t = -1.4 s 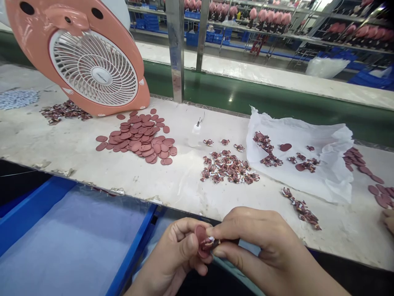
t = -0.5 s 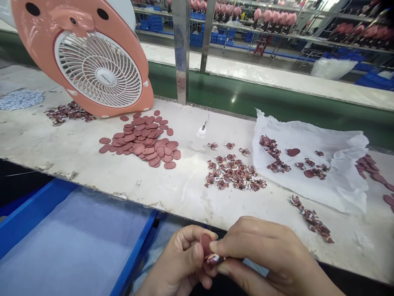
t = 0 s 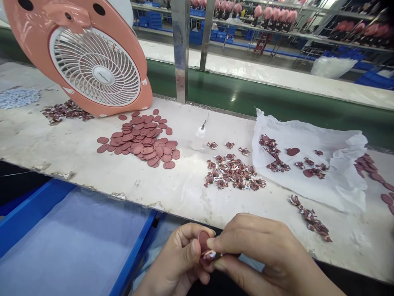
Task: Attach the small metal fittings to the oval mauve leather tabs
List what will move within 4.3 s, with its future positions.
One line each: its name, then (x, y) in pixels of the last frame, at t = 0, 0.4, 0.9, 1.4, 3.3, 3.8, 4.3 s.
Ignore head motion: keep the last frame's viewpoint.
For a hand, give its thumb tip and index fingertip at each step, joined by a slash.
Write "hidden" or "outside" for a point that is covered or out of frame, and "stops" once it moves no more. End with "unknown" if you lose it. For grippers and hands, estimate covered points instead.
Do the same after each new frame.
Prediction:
left hand: (199, 242)/(209, 245) (201, 245)/(210, 254) (197, 245)/(207, 247) (193, 238)/(201, 249) (115, 204)/(113, 205) (118, 201)/(115, 204) (92, 203)/(84, 199)
right hand: (221, 258)/(210, 256) (221, 262)/(210, 261) (219, 273)/(206, 252) (213, 260)/(203, 258) (218, 213)/(218, 208) unknown

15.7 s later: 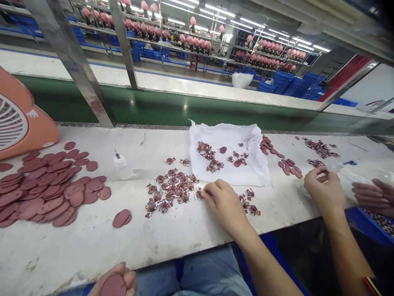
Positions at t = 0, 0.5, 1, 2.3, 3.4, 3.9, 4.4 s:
small red and silver fitting: (200, 194) (215, 205) (178, 268) outside outside stops
right hand: (204, 192)/(204, 192) (220, 206)/(213, 206) (182, 277)/(177, 266) outside outside outside outside

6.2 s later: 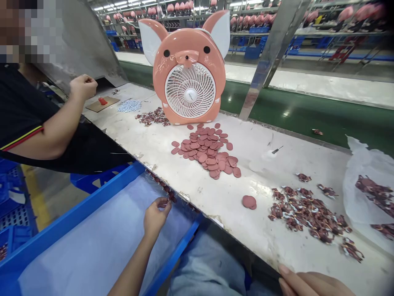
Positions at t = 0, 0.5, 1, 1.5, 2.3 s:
small clear glue bottle: (267, 158) (267, 158) (267, 158) (262, 160) (306, 211)
oval mauve tab: (249, 201) (249, 201) (249, 201) (249, 201) (260, 204)
left hand: (171, 201)/(168, 202) (175, 199)/(171, 200) (168, 196)/(166, 194) (247, 204)/(253, 200) (258, 214)/(268, 209)

